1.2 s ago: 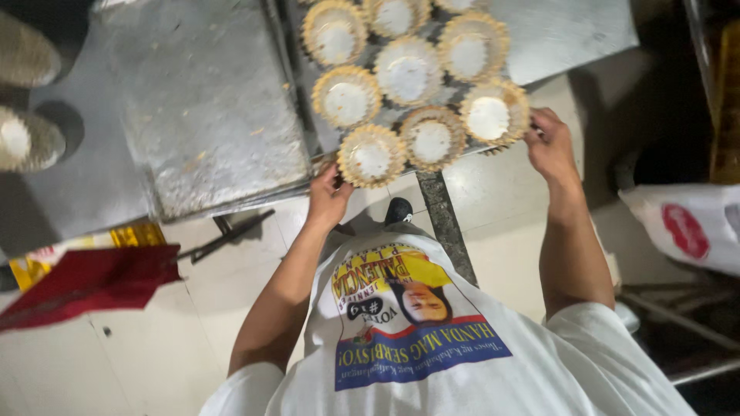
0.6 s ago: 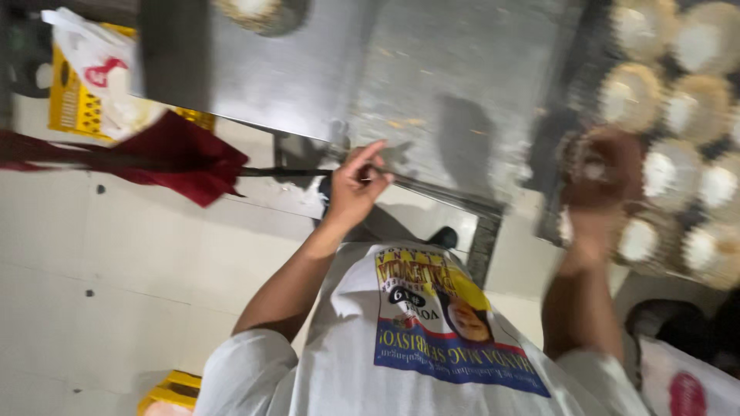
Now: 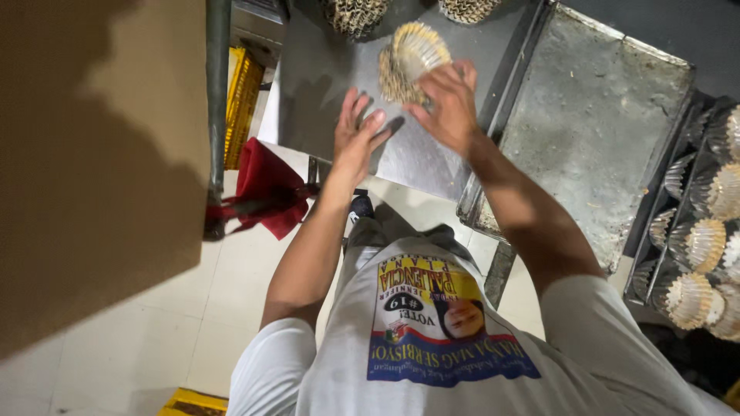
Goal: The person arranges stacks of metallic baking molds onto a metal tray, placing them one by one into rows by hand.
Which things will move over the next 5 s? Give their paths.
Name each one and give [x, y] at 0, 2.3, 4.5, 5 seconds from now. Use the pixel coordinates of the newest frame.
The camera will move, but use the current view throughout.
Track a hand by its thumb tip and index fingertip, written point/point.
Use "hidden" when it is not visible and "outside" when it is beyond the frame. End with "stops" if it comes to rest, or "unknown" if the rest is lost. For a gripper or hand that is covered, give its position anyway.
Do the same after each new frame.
fluted metal mold: [419, 52] [572, 44] stops
fluted metal mold: hidden [474, 116] [548, 102] [548, 102]
left hand: [378, 116]/[353, 91] [474, 124]/[456, 86] [532, 144]/[526, 129] [440, 153]/[442, 124]
right hand: [402, 108]/[413, 86] [672, 100]/[676, 93] [711, 176]/[708, 177] unknown

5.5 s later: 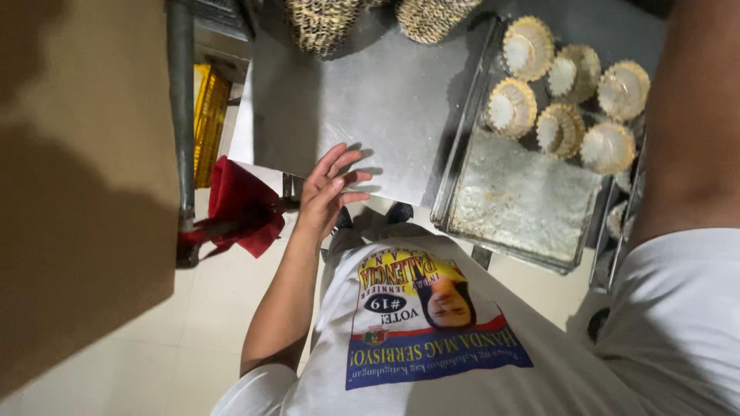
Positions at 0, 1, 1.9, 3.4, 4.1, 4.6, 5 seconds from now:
fluted metal mold: hidden [401, 168] [542, 189] stops
fluted metal mold: hidden hidden hidden [574, 216] [594, 210] stops
fluted metal mold: hidden hidden [462, 228] [529, 236] stops
left hand: [342, 180]/[344, 145] [394, 186]/[402, 156] [458, 246]/[456, 212] [479, 232]/[477, 217] [399, 198]/[401, 182] [335, 165]/[333, 138] [336, 164]/[336, 134]
right hand: [460, 36]/[465, 18] [482, 196]/[484, 187] [526, 235]/[536, 226] [570, 245]/[566, 249] [574, 210]/[585, 198] [480, 15]/[485, 9] [426, 54]/[434, 44]

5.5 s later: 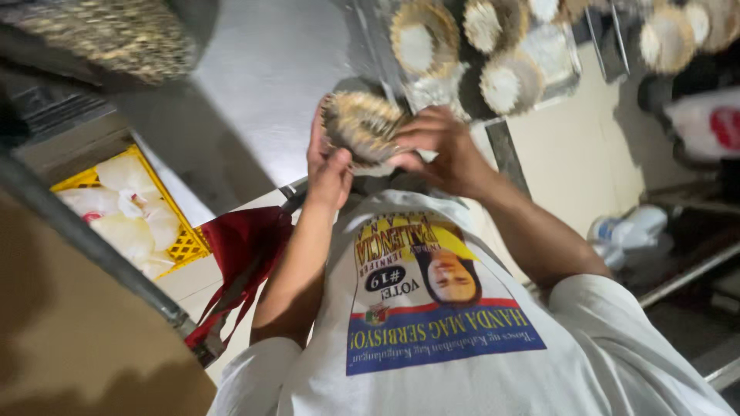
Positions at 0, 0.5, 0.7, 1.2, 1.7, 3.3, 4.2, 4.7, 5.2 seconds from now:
worn silver baking tray: [474, 35] [474, 35] [474, 35] [474, 35] [476, 8] outside outside stops
fluted metal mold: [364, 125] [707, 25] stops
fluted metal mold: hidden [397, 157] [517, 111] [576, 58] [576, 58] [576, 58] hidden hidden hidden
left hand: [339, 155]/[324, 102] [352, 172]/[368, 140] [396, 166]/[388, 140] [391, 151]/[379, 146] [394, 143]/[387, 139] [640, 84]/[639, 66] [478, 121]/[457, 102] [332, 188]/[301, 175] [333, 114]/[257, 91]
right hand: [393, 166]/[401, 151] [445, 191]/[438, 169] [532, 151]/[525, 143] [609, 103]/[621, 82] [556, 76]/[553, 73] outside outside outside outside

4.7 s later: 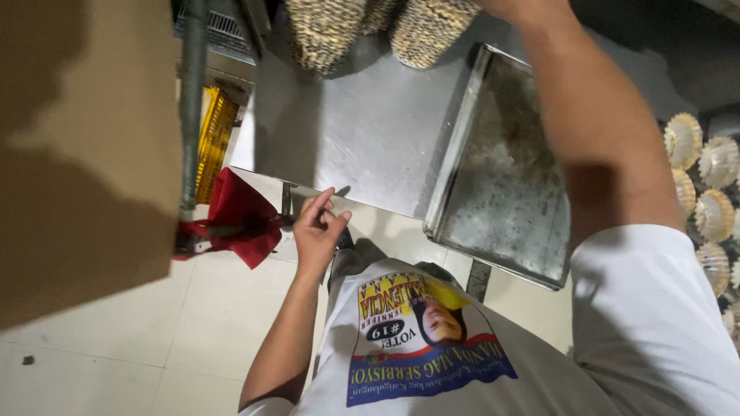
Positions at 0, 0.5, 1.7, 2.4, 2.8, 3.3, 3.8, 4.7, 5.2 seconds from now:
stack of fluted metal molds: hidden [448, 37] [384, 89] stops
fluted metal mold: hidden hidden [458, 147] [508, 111] [510, 90] stops
fluted metal mold: hidden hidden hidden hidden [408, 168] [535, 131] [553, 114] stops
fluted metal mold: hidden hidden hidden hidden hidden [424, 170] [460, 153] [602, 128] [602, 128]
fluted metal mold: hidden hidden hidden hidden hidden hidden hidden [489, 157] [497, 134]
fluted metal mold: hidden hidden hidden hidden hidden hidden hidden [510, 162] [566, 165]
left hand: [349, 217]/[336, 190] [395, 168]/[359, 116] [429, 169]/[417, 141] [401, 179]/[387, 155] [391, 187]/[379, 161] [402, 187]/[392, 159] [444, 170]/[425, 135] [480, 173]/[469, 141] [467, 136]/[460, 136]
right hand: [478, 18]/[488, 14] [478, 38]/[483, 21] [468, 181]/[468, 175] [493, 137]/[501, 131] unknown

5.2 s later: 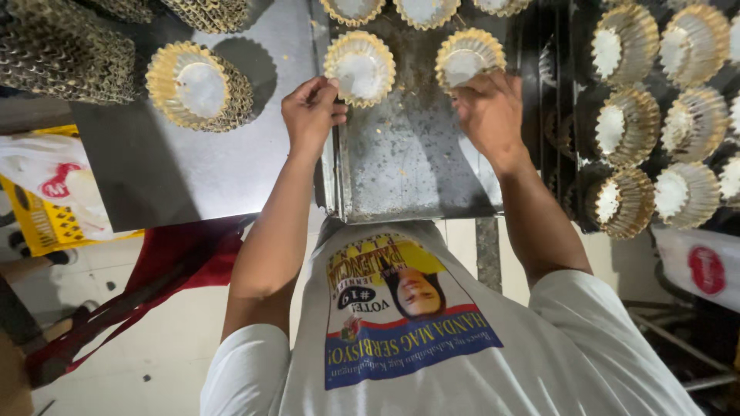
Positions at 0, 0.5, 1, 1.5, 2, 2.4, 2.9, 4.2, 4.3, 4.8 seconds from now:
stack of fluted metal molds: [197, 87] [197, 87] [206, 97] [212, 102] [221, 122] [237, 133] [151, 141] [223, 165] [229, 170] [234, 168]
fluted metal mold: [469, 62] [497, 56] stops
fluted metal mold: hidden hidden hidden hidden [232, 141] [279, 182] [263, 202] [431, 71] stops
left hand: [333, 83]/[332, 81] [260, 154]/[246, 139] [234, 132]/[155, 96] [237, 134]/[167, 96] [254, 145]/[173, 122] [262, 159]/[187, 133] [198, 165]/[102, 160] [263, 183]/[184, 163] [269, 186]/[193, 160] [264, 194]/[188, 158]
right hand: [462, 99]/[458, 95] [260, 133]/[248, 108] [223, 138]/[215, 131] [222, 143]/[214, 135] [251, 189]/[240, 185] [288, 234]/[278, 233] [290, 240]/[292, 230] [311, 165]/[301, 149] [269, 205]/[253, 188] [353, 189]/[348, 182]

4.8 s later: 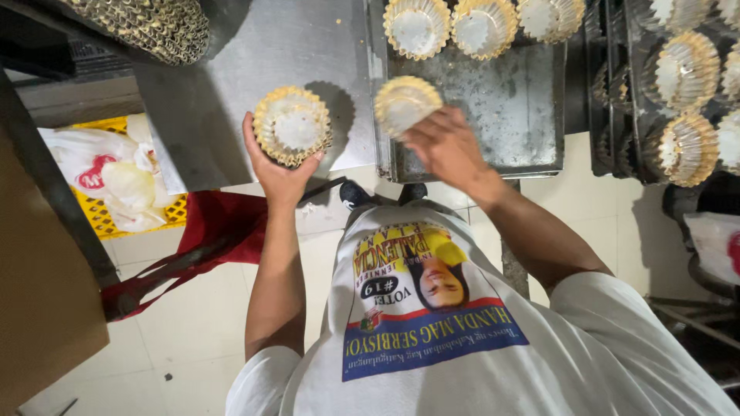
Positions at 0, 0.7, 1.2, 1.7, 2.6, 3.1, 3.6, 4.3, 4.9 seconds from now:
stack of fluted metal molds: [291, 125] [286, 120] [286, 120] [286, 120] [273, 126] [283, 131] [310, 144] [361, 152] [341, 172]
fluted metal mold: [407, 106] [414, 105] [385, 132] [403, 104] [412, 98] stops
fluted metal mold: hidden hidden hidden hidden hidden hidden [316, 136] [557, 87] [548, 105]
fluted metal mold: hidden hidden hidden hidden hidden hidden hidden [366, 150] [466, 164]
left hand: [318, 154]/[248, 114] [337, 156]/[250, 130] [380, 166]/[357, 103] [386, 112]/[371, 95] [277, 176]/[252, 155] [251, 157]/[271, 121] [298, 171]/[271, 123] [338, 176]/[330, 135] [317, 189]/[323, 145]
right hand: [407, 145]/[402, 137] [413, 143]/[418, 135] [396, 179]/[397, 169] [486, 134]/[493, 133] [283, 162]/[280, 151] [297, 164]/[297, 149] [323, 183]/[323, 173] [516, 123]/[525, 108] [460, 190]/[456, 185]

